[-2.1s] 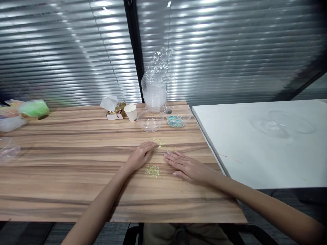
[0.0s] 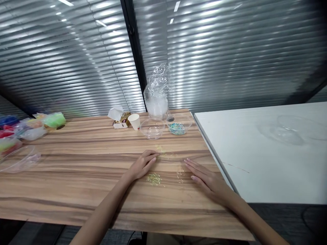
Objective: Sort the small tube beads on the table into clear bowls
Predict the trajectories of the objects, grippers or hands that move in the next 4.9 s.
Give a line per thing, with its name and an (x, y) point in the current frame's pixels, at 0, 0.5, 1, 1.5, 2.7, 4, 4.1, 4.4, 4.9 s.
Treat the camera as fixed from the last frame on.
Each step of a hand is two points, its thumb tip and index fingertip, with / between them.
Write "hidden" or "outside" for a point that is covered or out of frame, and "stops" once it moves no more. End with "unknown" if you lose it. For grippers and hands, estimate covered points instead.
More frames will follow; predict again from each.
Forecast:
left hand: (155, 159)/(161, 155) (157, 167)/(164, 161) (157, 161)/(163, 157) (162, 158)/(166, 152) (163, 154)/(166, 153) (151, 154)/(153, 155) (143, 149)/(145, 151) (158, 157)/(164, 153) (165, 162)/(171, 156)
right hand: (193, 178)/(185, 164) (193, 181)/(184, 168) (173, 160)/(167, 157) (171, 163)/(166, 159) (173, 164)/(167, 163) (172, 166)/(166, 165) (172, 166)/(166, 165) (173, 169)/(167, 169) (192, 175)/(184, 175)

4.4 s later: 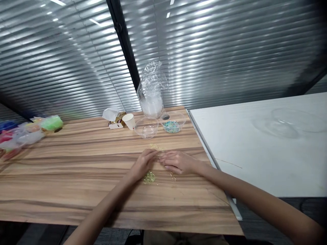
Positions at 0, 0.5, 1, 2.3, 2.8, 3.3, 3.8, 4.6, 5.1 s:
left hand: (152, 156)/(158, 152) (158, 161)/(165, 154) (165, 162)/(172, 156) (160, 164)/(165, 166) (161, 163)/(167, 161) stops
right hand: (165, 168)/(160, 168) (184, 173)/(177, 173) (176, 159)/(169, 155) (169, 162)/(163, 163) (175, 162)/(169, 164) (171, 163)/(165, 163) (171, 155)/(165, 151) (170, 155)/(166, 153) (170, 157)/(167, 157)

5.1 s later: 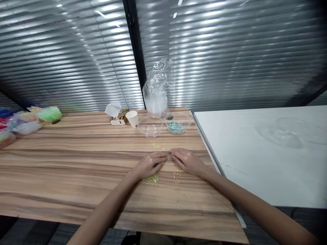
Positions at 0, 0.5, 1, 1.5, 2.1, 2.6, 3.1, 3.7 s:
left hand: (163, 163)/(172, 160) (163, 163)/(172, 159) (164, 163)/(173, 159) (164, 163)/(173, 159) (164, 163)/(173, 159) (164, 163)/(173, 158) (163, 165)/(171, 158) (162, 164)/(163, 145)

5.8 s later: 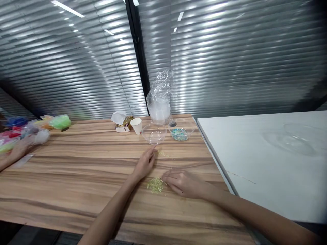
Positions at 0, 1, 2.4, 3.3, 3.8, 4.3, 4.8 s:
left hand: (154, 157)/(157, 145) (155, 156)/(160, 150) (151, 160)/(159, 151) (153, 161)/(162, 156) (153, 158)/(160, 149) (156, 160)/(162, 151) (157, 161)/(164, 151)
right hand: (170, 183)/(163, 184) (164, 159)/(159, 149) (165, 152)/(161, 148) (166, 156)/(161, 150) (168, 160)/(161, 157) (170, 157)/(165, 158) (167, 160)/(162, 159)

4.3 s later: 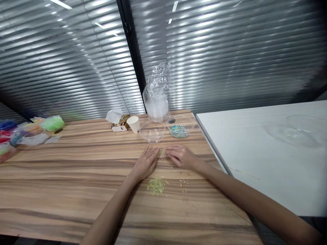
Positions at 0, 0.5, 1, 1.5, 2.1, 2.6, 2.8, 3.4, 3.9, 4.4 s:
left hand: (155, 159)/(162, 150) (157, 160)/(163, 150) (160, 160)/(166, 150) (158, 159)/(166, 150) (163, 159)/(167, 151) (162, 162)/(167, 154) (163, 163)/(167, 156) (161, 179)/(165, 172) (164, 156)/(168, 153) (169, 162)/(173, 157)
right hand: (170, 156)/(164, 157) (167, 159)/(161, 158) (168, 163)/(160, 163) (168, 160)/(163, 161) (169, 154)/(166, 155) (171, 150)/(168, 153) stops

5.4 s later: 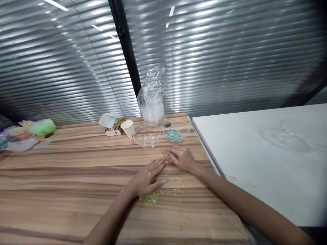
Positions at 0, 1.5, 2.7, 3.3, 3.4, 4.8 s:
left hand: (164, 183)/(168, 163) (160, 173)/(165, 169) (160, 172)/(165, 169) stops

